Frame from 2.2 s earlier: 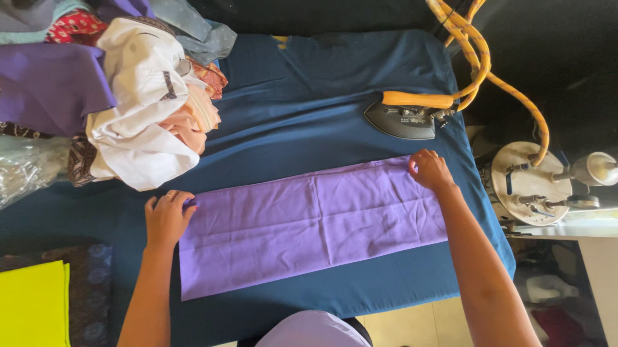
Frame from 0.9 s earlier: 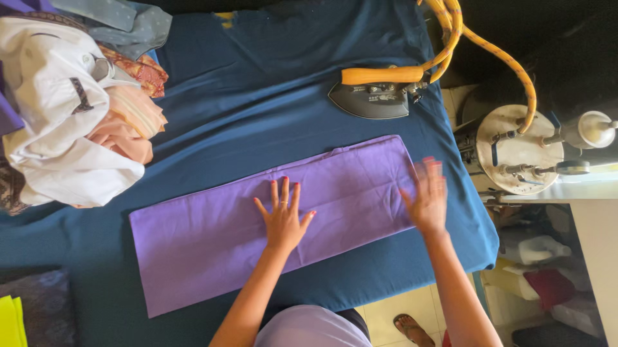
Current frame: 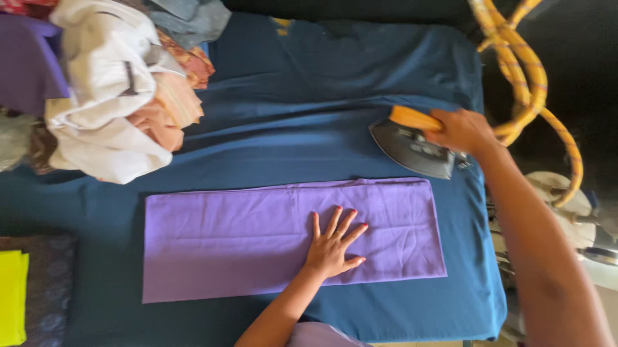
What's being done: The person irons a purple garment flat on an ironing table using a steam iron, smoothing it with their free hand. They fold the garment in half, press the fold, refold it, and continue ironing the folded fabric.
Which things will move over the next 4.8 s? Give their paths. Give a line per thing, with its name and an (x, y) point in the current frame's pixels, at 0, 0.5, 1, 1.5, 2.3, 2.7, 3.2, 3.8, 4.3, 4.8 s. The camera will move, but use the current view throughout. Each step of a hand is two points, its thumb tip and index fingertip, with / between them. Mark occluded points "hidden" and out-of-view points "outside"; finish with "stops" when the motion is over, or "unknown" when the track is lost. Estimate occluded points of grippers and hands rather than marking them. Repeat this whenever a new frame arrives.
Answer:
steam iron with orange handle: (417, 141) (398, 242) (380, 207) (411, 201) (382, 200) (357, 219) (322, 226) (287, 230) (239, 225) (211, 220)
left hand: (364, 261)/(365, 225) (327, 245)/(317, 213) (319, 239)/(311, 208) (319, 237)/(312, 206) (321, 232)/(309, 201) (265, 210)/(252, 182) (221, 201)/(206, 173) (181, 213)/(170, 216) (180, 211)/(172, 213) (185, 252)/(174, 259)
right hand: (421, 134)/(430, 118) (401, 246)/(407, 228) (384, 210)/(385, 197) (417, 196)/(421, 185) (391, 190)/(395, 179) (365, 209)/(365, 196) (338, 217)/(337, 208) (304, 222)/(308, 213) (259, 215)/(259, 206) (227, 211)/(230, 200)

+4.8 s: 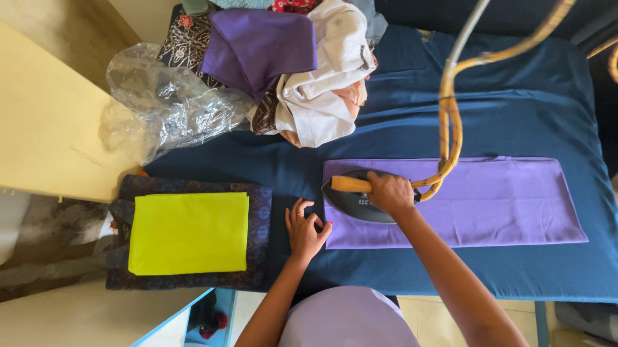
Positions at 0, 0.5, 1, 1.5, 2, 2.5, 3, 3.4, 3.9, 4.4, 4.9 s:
steam iron with orange handle: (362, 194) (374, 224) (400, 196) (355, 193) (372, 237) (411, 185) (416, 236) (485, 192) (499, 224) (528, 187) (520, 214)
left hand: (329, 224)/(319, 230) (327, 226)/(319, 230) (326, 218)/(320, 200) (320, 202)/(310, 184) (325, 208)/(320, 184) (331, 209)/(327, 190) (358, 202)/(339, 176) (330, 197)/(319, 176) (422, 201)/(408, 176) (416, 203)/(401, 180) (447, 206)/(434, 180)
right hand: (371, 188)/(372, 180) (384, 223)/(380, 212) (409, 193)/(412, 184) (354, 187)/(369, 184) (371, 247)/(378, 235) (416, 173)/(430, 175) (419, 241)/(427, 230) (489, 183)/(501, 178) (516, 234)/(500, 220) (538, 190)/(539, 181) (542, 222)/(532, 210)

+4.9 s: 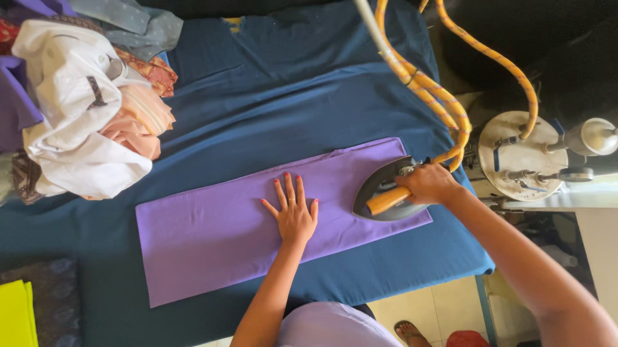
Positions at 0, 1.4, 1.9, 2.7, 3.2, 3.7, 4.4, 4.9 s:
steam iron with orange handle: (390, 192) (324, 192) (297, 210) (224, 209) (206, 217) (224, 253) (233, 224) (209, 199)
left hand: (316, 201)/(296, 177) (235, 221)/(212, 200) (180, 232)/(149, 218) (177, 232)/(173, 238) (170, 248)/(169, 243) (151, 250)/(144, 230) (190, 244)/(177, 223) (181, 249)/(163, 226)
right hand: (409, 197)/(401, 185) (330, 182)/(328, 173) (303, 205)/(302, 195) (226, 202)/(233, 192) (210, 217)/(216, 205) (238, 256)/(236, 245) (238, 219)/(244, 209) (213, 187)/(224, 182)

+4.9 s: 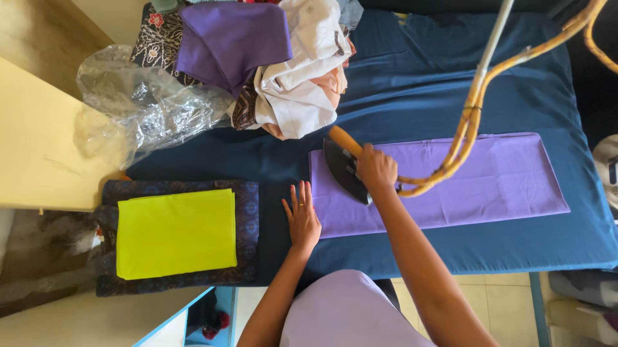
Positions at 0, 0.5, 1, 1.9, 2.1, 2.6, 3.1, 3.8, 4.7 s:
steam iron with orange handle: (350, 167) (361, 226) (410, 164) (493, 160) (489, 168) (522, 196) (519, 148) (536, 95) (536, 95)
light purple folded garment: (436, 184) (436, 184) (436, 184) (436, 184) (436, 184) (436, 184) (436, 184) (436, 184) (423, 189)
left hand: (312, 208)/(305, 184) (319, 208)/(311, 186) (324, 213)/(320, 191) (409, 193)/(394, 169) (430, 194)/(420, 169) (424, 202)/(413, 177) (424, 206)/(413, 179) (426, 205)/(413, 177) (474, 115)/(463, 127)
right hand: (359, 156)/(368, 154) (372, 226)/(368, 215) (420, 152)/(425, 148) (499, 149)/(497, 144) (495, 163)/(493, 160) (535, 206)/(526, 193) (525, 144)/(525, 138) (527, 136)/(555, 116) (467, 200)/(473, 187)

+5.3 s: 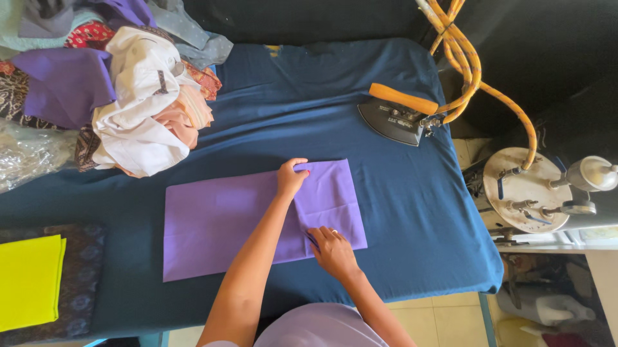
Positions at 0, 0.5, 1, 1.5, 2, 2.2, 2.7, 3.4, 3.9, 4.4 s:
steam iron with orange handle: (396, 116) (396, 116) (396, 116) (394, 123) (375, 158) (360, 197) (328, 193) (324, 197) (343, 204) (339, 211)
left hand: (310, 168)/(308, 156) (333, 179)/(341, 162) (360, 195)/(349, 167) (365, 196)/(354, 165) (333, 190)/(332, 169) (309, 223)/(298, 199) (304, 242)/(288, 238) (285, 227)/(276, 223) (303, 226)/(294, 202) (292, 222)/(284, 201)
right hand: (312, 244)/(311, 231) (329, 223)/(339, 202) (372, 215)/(387, 195) (399, 121)/(410, 108) (386, 153)/(389, 145) (373, 197)/(370, 183) (334, 190)/(338, 180) (328, 190)/(329, 179) (353, 194)/(359, 186) (350, 208)/(348, 199)

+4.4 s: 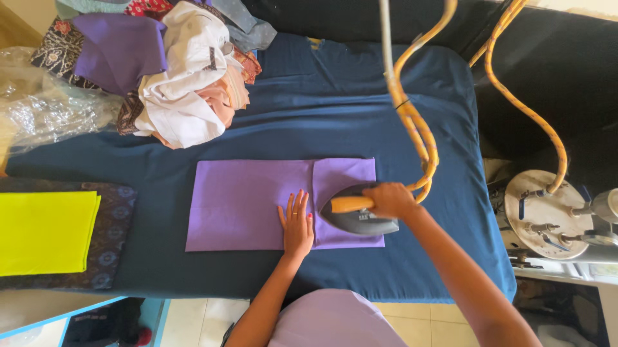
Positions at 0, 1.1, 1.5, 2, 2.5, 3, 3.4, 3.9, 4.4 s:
steam iron with orange handle: (360, 209) (374, 198) (372, 199) (350, 187) (375, 215) (405, 164) stops
light purple folded garment: (286, 204) (286, 204) (286, 204) (286, 204) (286, 204) (286, 204) (284, 201) (255, 200) (245, 203)
left hand: (311, 214)/(306, 193) (318, 221)/(316, 199) (314, 208)/(318, 188) (319, 230)/(307, 206) (312, 236)/(312, 210) (310, 212)/(309, 194) (384, 190)/(365, 169) (325, 165)/(330, 164) (240, 177)/(236, 152)
right hand: (371, 208)/(368, 199) (383, 186)/(394, 185) (381, 195)/(380, 187) (358, 180)/(361, 174) (385, 208)/(386, 199) (404, 167)/(418, 150) (368, 220)/(382, 211) (300, 226)/(309, 204) (228, 243)/(230, 214)

